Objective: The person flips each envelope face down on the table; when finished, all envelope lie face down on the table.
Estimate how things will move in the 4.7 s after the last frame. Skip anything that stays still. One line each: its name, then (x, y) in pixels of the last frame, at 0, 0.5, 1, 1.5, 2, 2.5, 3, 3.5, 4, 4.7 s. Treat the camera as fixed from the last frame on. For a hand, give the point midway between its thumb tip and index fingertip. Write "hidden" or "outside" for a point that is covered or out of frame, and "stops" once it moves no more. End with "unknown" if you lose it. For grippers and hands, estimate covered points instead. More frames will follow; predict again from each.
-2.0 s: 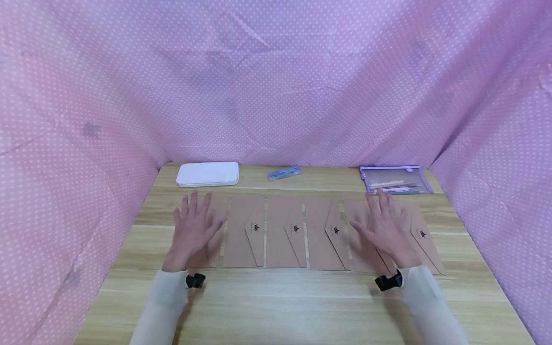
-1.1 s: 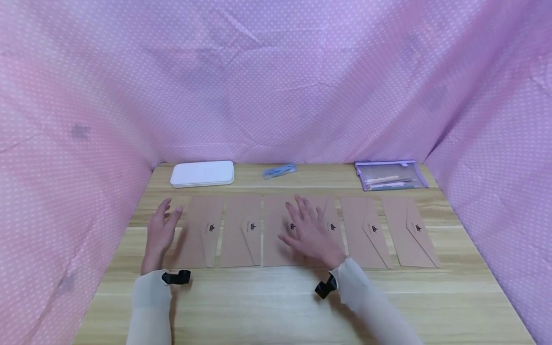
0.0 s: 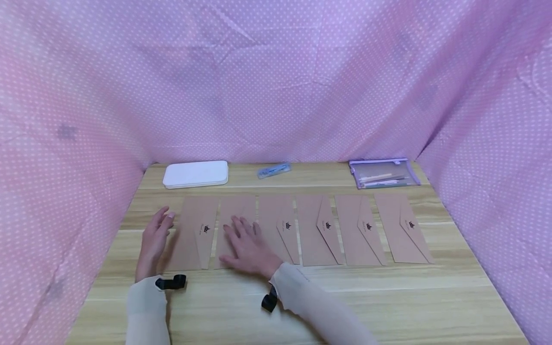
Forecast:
left hand: (163, 211) (161, 212) (162, 213) (164, 213) (167, 214) (155, 216) (154, 215) (152, 213) stops
right hand: (218, 243) (202, 249) (194, 248) stops

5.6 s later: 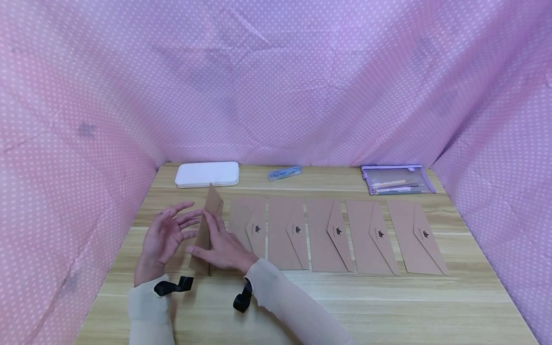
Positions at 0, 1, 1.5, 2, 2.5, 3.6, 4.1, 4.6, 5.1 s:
brown paper envelope: (208, 229) (215, 230) (220, 233) (227, 232) (232, 232) (229, 230) (224, 226) (211, 221) (209, 224)
left hand: (178, 209) (195, 216) (201, 219) (202, 218) (199, 222) (206, 255) (201, 253) (186, 252) (183, 253)
right hand: (191, 228) (200, 228) (211, 226) (222, 226) (230, 226) (230, 224) (229, 226) (229, 235) (220, 245)

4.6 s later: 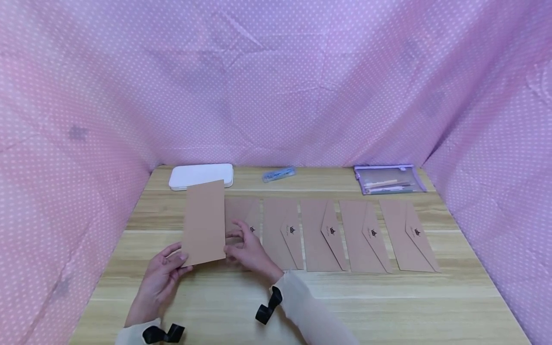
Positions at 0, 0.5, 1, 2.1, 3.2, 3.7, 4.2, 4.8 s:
brown paper envelope: (205, 222) (202, 225) (198, 225) (195, 233) stops
left hand: (180, 253) (177, 254) (173, 253) (168, 255) (154, 259) (147, 258) (192, 244) (210, 246)
right hand: (223, 236) (214, 246) (211, 246) (204, 255) (202, 256) (214, 250) (245, 238) (249, 246)

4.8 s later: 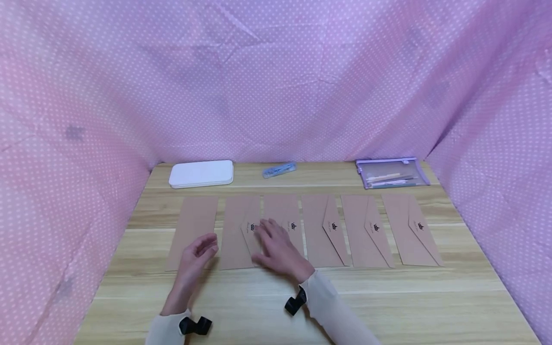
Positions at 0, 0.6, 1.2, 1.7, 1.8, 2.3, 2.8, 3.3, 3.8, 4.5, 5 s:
brown paper envelope: (241, 231) (241, 231) (240, 229) (240, 228) (239, 228) (235, 228) (238, 229) (242, 230) (246, 230) (255, 233) (259, 232)
left hand: (211, 244) (210, 242) (203, 239) (199, 236) (198, 235) (196, 234) (206, 236) (217, 237) (226, 241) (227, 245) (226, 248)
right hand: (250, 244) (249, 252) (249, 251) (237, 243) (236, 240) (232, 234) (231, 233) (235, 231) (242, 230) (251, 235) (259, 235)

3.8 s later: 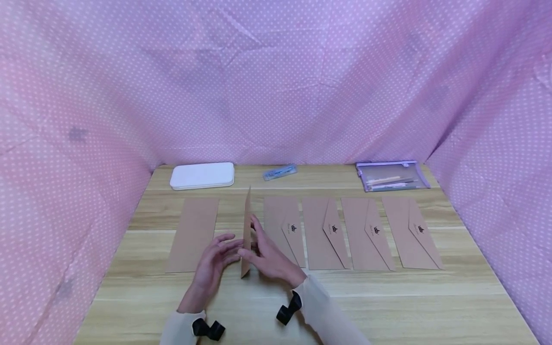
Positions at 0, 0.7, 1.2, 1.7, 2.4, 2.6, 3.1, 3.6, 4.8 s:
brown paper envelope: (247, 232) (256, 234) (259, 233) (257, 227) (255, 227) (250, 226) (241, 227) (234, 231) (233, 233)
left hand: (227, 242) (228, 246) (227, 250) (234, 257) (231, 255) (228, 253) (217, 254) (209, 256) (198, 257)
right hand: (243, 232) (252, 237) (260, 237) (258, 230) (258, 231) (259, 233) (256, 246) (249, 251) (247, 254)

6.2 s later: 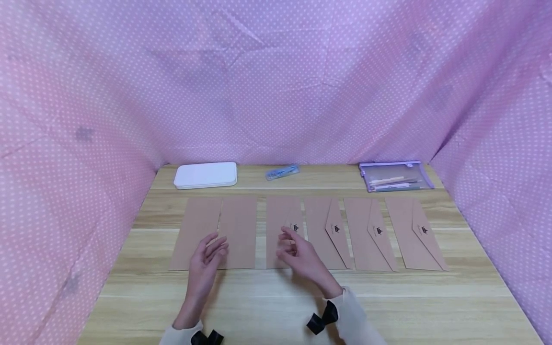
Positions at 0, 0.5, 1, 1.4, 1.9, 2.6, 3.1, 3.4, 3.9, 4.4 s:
left hand: (217, 244) (245, 242) (256, 244) (257, 246) (254, 244) (253, 242) (250, 239) (253, 238) (269, 239) (278, 244)
right hand: (276, 243) (293, 239) (294, 245) (293, 253) (292, 253) (291, 253) (284, 240) (283, 235) (284, 233) (290, 231)

